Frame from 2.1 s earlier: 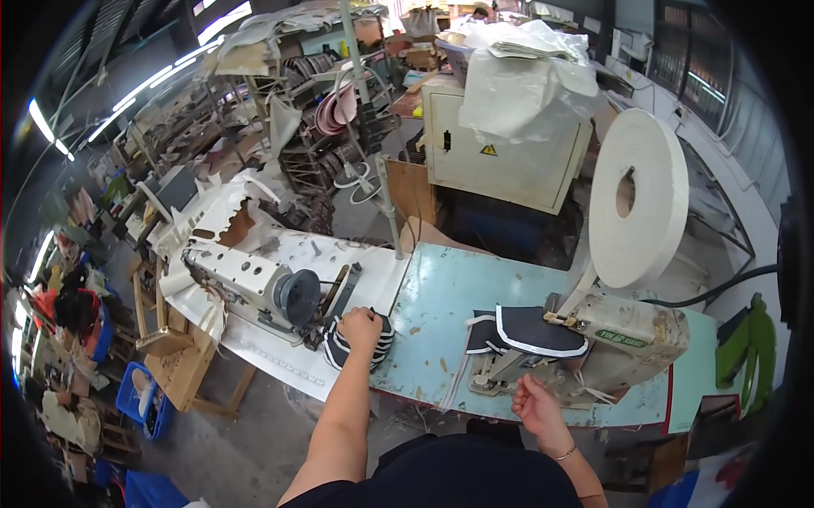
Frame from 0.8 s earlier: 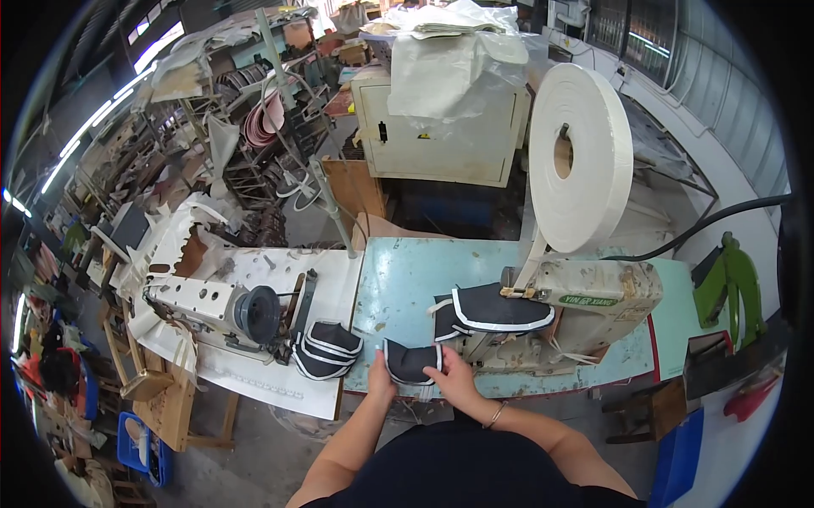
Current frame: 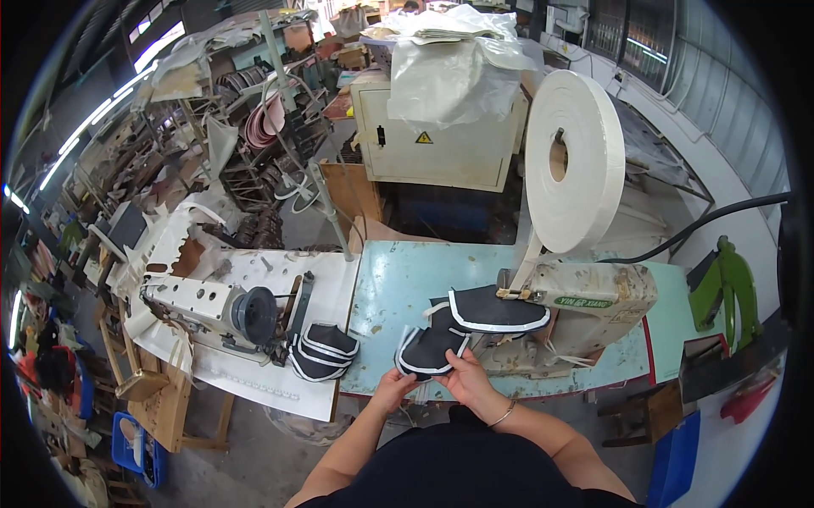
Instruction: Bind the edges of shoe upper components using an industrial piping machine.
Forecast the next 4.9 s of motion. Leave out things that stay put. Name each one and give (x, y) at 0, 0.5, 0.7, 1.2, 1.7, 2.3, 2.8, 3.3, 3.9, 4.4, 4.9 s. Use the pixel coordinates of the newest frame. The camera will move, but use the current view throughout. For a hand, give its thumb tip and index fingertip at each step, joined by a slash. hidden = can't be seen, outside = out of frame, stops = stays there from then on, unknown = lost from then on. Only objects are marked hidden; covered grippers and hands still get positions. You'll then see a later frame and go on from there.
black shoe upper piece with white trim: (430, 353) (446, 361) (472, 362) (504, 333) (502, 327) (493, 315) (498, 313) (498, 313) hidden hidden hidden
black shoe upper piece with white trim: (406, 353) (394, 349) (405, 355) (438, 339) (438, 339) (438, 339) (410, 351) (499, 350) (502, 327) (492, 316) (502, 312)
left hand: (406, 370)/(411, 359) (399, 361)/(397, 357) (391, 357)/(378, 360) (473, 320)/(466, 312) (466, 310)/(468, 302) (431, 296)/(436, 300) (402, 357)/(396, 347) (454, 344)/(449, 324) (467, 311)/(460, 297) (422, 301)/(424, 296) (338, 329)/(332, 329)
right hand: (449, 352)/(448, 343) (474, 362)/(473, 351) (497, 362)/(495, 349) (545, 331)/(536, 325) (547, 327)/(535, 327) (543, 313)/(534, 316) (472, 372)/(467, 373) (523, 351)/(517, 353) (545, 326)/(528, 320) (548, 315)/(536, 315) (515, 343)/(499, 357)

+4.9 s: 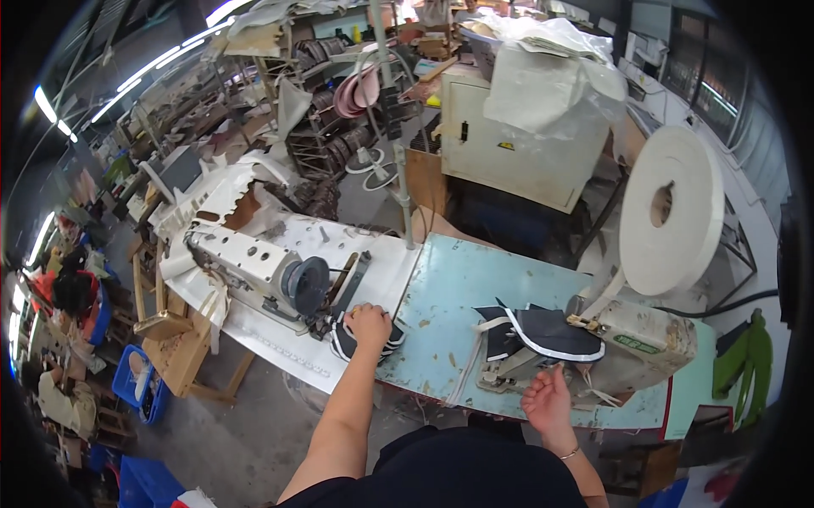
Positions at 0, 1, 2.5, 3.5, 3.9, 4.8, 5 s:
black shoe upper piece with white trim: (378, 330) (553, 351) (554, 342) (552, 335) (557, 334) hidden hidden
black shoe upper piece with white trim: hidden (394, 339) (394, 339) (394, 339) (383, 335) (557, 352) (553, 351)
left hand: (387, 315)/(381, 313) (540, 324)/(534, 324) (475, 339)/(473, 334) (528, 341)/(531, 350) (389, 326)/(379, 320) (536, 328)/(533, 320) (533, 331)/(531, 324)
right hand: (558, 368)/(541, 378) (587, 363)/(572, 357) (557, 361)/(536, 373) (560, 353)/(541, 373) (513, 387)/(506, 397) (590, 374)/(583, 378) (590, 367)/(586, 374)

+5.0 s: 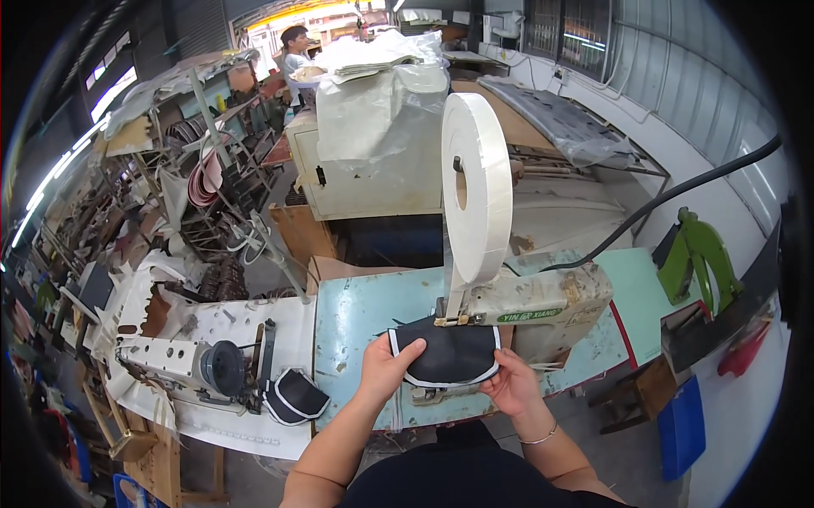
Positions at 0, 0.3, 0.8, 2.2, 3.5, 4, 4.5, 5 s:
black shoe upper piece with white trim: (444, 354) (445, 353) (446, 353) (459, 334) hidden hidden hidden hidden
black shoe upper piece with white trim: (301, 392) (301, 392) (301, 392) (301, 392) (445, 363) (446, 355) (446, 347) (435, 335)
left hand: (421, 342)/(419, 336) (422, 340)/(422, 333) (420, 337)/(421, 331) (371, 366)/(360, 362) (416, 346)/(407, 330) (414, 331)/(404, 319) (430, 370)/(437, 381) (433, 353)/(438, 361)
right hand: (499, 351)/(497, 359) (497, 351)/(493, 354) (499, 347)/(497, 352) (469, 384)/(465, 393) (493, 354)/(479, 357) (494, 338)/(480, 342) (490, 355)/(479, 362) (480, 340)/(473, 348)

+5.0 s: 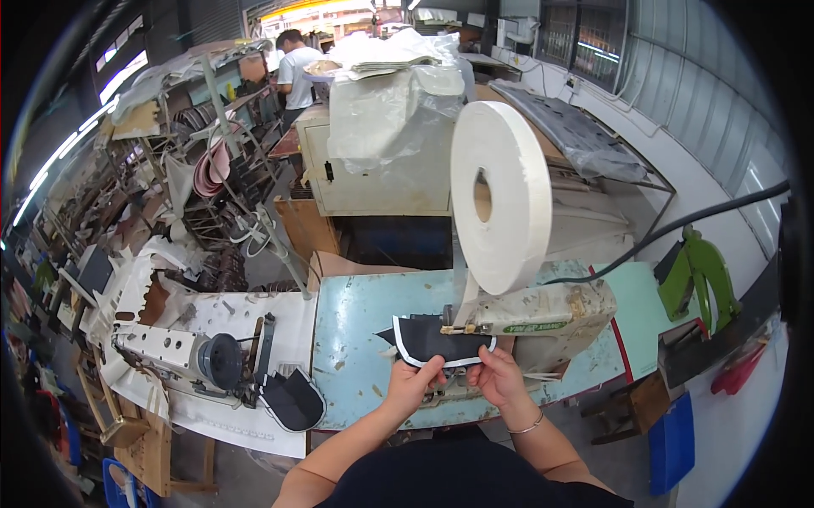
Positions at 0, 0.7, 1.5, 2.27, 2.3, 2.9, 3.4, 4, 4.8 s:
black shoe upper piece with white trim: (295, 400) (295, 401) (408, 440) (457, 366) (457, 367) (456, 369) (457, 367) (435, 356) (444, 342)
black shoe upper piece with white trim: hidden hidden (291, 393) (291, 393) (291, 393) (291, 393) (291, 393) (291, 393) (435, 402)
left hand: (439, 360)/(443, 367) (308, 395)/(280, 388) (385, 408)/(383, 397) (420, 329)/(410, 323) (420, 330)/(410, 323) (403, 363)/(409, 358) (435, 374)/(438, 378) (349, 363)/(341, 362) (423, 401)/(417, 376)
right hand: (486, 349)/(478, 356) (433, 412)/(431, 415) (437, 428)/(425, 403) (499, 346)/(481, 345) (499, 346)/(482, 346) (503, 359)/(486, 359) (485, 369)/(478, 370) (505, 364)/(490, 372) (465, 389)/(461, 387)

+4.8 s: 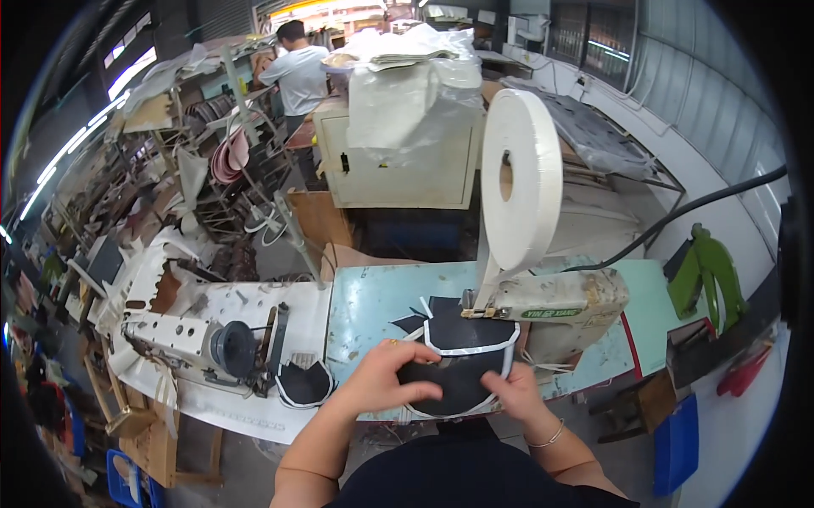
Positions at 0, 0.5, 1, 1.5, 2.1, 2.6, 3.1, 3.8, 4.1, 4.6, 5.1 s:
black shoe upper piece with white trim: (452, 385) (473, 348) (469, 344) (471, 342) (458, 326) (460, 316) (460, 316) (460, 316) (460, 316) hidden hidden
black shoe upper piece with white trim: (304, 384) (304, 384) (304, 384) (304, 384) (304, 384) (306, 384) (449, 394) (483, 347) (476, 342) (480, 337) (471, 318)
left hand: (440, 386)/(434, 360) (451, 325)/(442, 315) (420, 354)/(430, 355) (452, 373)/(459, 373) (401, 348)/(404, 351) (322, 374)/(318, 374) (440, 394)/(435, 375) (440, 322)/(431, 313) (424, 316)/(420, 311) (453, 352)/(455, 357) (421, 353)/(421, 359)
right hand: (480, 374)/(476, 373) (514, 339)/(493, 338) (516, 346)/(498, 351) (498, 359)/(491, 361) (512, 341)/(504, 352) (464, 383)/(461, 389) (472, 386)/(474, 387) (514, 327)/(502, 330) (517, 326)/(501, 326) (492, 351)/(487, 354) (503, 347)/(498, 360)

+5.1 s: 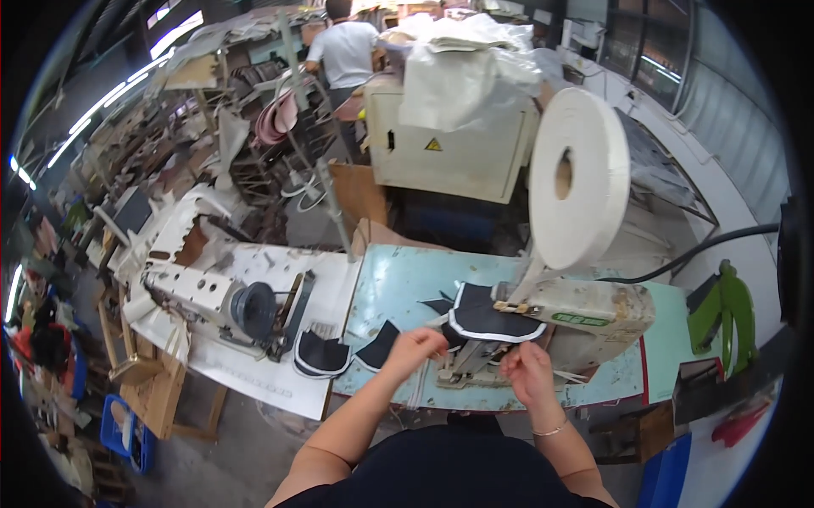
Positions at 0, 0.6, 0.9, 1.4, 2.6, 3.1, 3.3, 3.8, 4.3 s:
black shoe upper piece with white trim: (378, 348) (438, 393) (499, 368) (492, 340) (498, 331) (487, 321) (482, 301) stops
black shoe upper piece with white trim: (322, 353) (322, 353) (322, 353) (322, 353) (322, 353) (322, 353) (323, 357) (437, 385) (497, 343)
left hand: (440, 340)/(439, 346) (425, 412)/(442, 370) (469, 394)/(495, 349) (463, 315)/(456, 299) (476, 346)/(476, 355) (416, 339)/(412, 337) (330, 342)/(316, 336) (412, 363)/(406, 363) (468, 314)/(463, 306)
right hand: (523, 345)/(515, 358) (466, 399)/(469, 377) (523, 367)/(518, 346) (532, 339)/(515, 334) (524, 346)/(515, 347) (540, 351)/(528, 362) (498, 369)/(491, 377) (448, 393)/(446, 375) (531, 341)/(517, 337)

